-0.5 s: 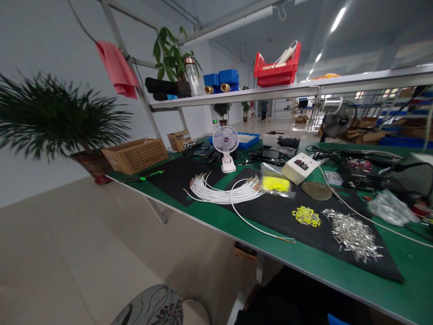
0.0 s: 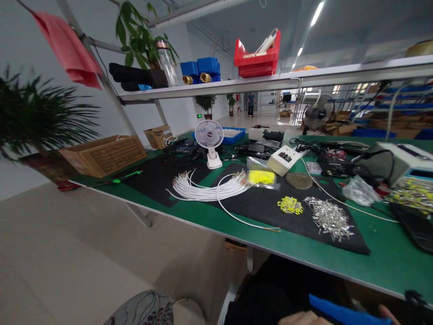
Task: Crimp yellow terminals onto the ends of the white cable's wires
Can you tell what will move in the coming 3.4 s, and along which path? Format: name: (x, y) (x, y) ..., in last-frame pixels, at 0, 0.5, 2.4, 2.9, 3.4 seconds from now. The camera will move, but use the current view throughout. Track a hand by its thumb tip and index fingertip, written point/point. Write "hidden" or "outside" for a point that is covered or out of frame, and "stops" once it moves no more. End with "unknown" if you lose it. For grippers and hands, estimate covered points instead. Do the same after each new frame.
yellow pin terminal: hidden outside (358, 312) (361, 318) outside

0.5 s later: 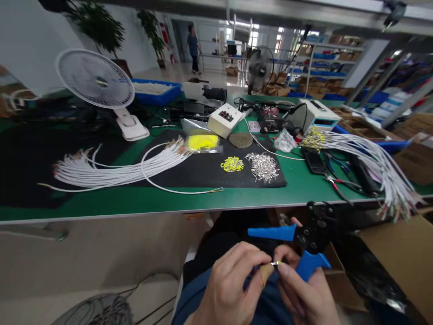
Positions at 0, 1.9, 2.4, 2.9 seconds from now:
blue-handled crimping tool: (308, 240) hidden hidden (286, 272)
yellow pin terminal: (276, 264) (268, 239) (269, 243) (267, 248)
left hand: (267, 267)/(273, 265) (263, 242)/(266, 238) (263, 246)/(265, 242) (257, 237)/(263, 234)

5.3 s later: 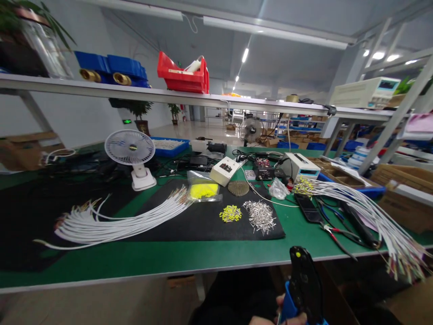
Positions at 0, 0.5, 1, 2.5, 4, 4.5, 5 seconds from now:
blue-handled crimping tool: hidden hidden hidden (261, 283) (263, 303) (263, 304) (263, 297)
white multi-wire cable: hidden hidden (237, 310) (226, 256) (216, 278) (215, 277) (217, 284)

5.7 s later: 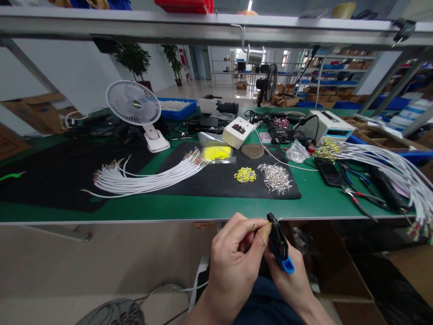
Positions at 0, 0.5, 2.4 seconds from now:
blue-handled crimping tool: (279, 244) (300, 234) (318, 249)
white multi-wire cable: (200, 286) (226, 205) (207, 187)
yellow pin terminal: (270, 224) (239, 188) (275, 197)
left hand: (265, 227)/(272, 227) (230, 198)/(234, 192) (247, 211)/(250, 206)
right hand: (266, 250)/(264, 246) (290, 251)/(279, 232) (308, 257)/(299, 240)

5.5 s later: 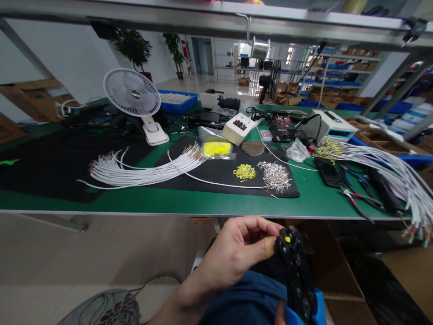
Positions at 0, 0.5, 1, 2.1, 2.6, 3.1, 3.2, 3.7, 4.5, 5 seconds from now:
blue-handled crimping tool: hidden hidden (279, 282) (326, 246) (315, 220) (309, 219) (308, 219) (314, 208) (295, 238) (291, 247)
white multi-wire cable: (206, 182) (206, 182) (206, 182) (203, 181) (207, 232) (268, 235) (207, 282) (210, 279) (198, 282) (193, 280)
yellow pin terminal: (273, 196) (273, 196) (273, 196) (279, 196) (288, 224) (290, 237) (290, 239) (280, 249) (260, 268) (261, 265)
yellow pin terminal: (288, 239) (286, 250) (256, 250) (319, 212) (315, 186) (311, 185) (308, 187) (314, 174) (292, 204) (283, 212)
left hand: (284, 243)/(284, 240) (283, 248)/(283, 243) (263, 233)/(267, 235) (260, 195)/(261, 196) (272, 242)/(270, 244) (270, 232)/(275, 232) (268, 232)/(273, 231) (277, 240)/(282, 244) (263, 222)/(262, 228) (265, 227)/(264, 233)

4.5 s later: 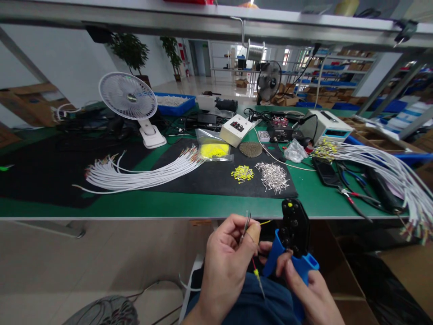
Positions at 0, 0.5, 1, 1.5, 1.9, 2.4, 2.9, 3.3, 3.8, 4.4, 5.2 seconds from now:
blue-handled crimping tool: (293, 240) (289, 249) (285, 258) (280, 263) (280, 264) (278, 264) (281, 264) (283, 265) (284, 261) (290, 262) (300, 252)
white multi-wire cable: (193, 289) (187, 287) (185, 287) (184, 281) (231, 242) (227, 242) (231, 250) (181, 286) (175, 309) (166, 314) (162, 323)
yellow pin terminal: (256, 273) (258, 269) (259, 266) (260, 262) (261, 262) (262, 265) (263, 269) (264, 272) (266, 267) (273, 291) (277, 303)
yellow pin terminal: (290, 205) (281, 214) (272, 223) (269, 232) (264, 238) (258, 239) (265, 243) (272, 247) hidden hidden hidden
left hand: (260, 225)/(259, 231) (262, 229)/(261, 236) (261, 229)/(261, 235) (253, 238)/(258, 241) (252, 244)/(258, 243) (249, 245)/(256, 241) (254, 249)/(260, 246) (258, 256)/(265, 252) (267, 251)/(274, 251) (270, 261)/(272, 263) (264, 263)/(266, 262)

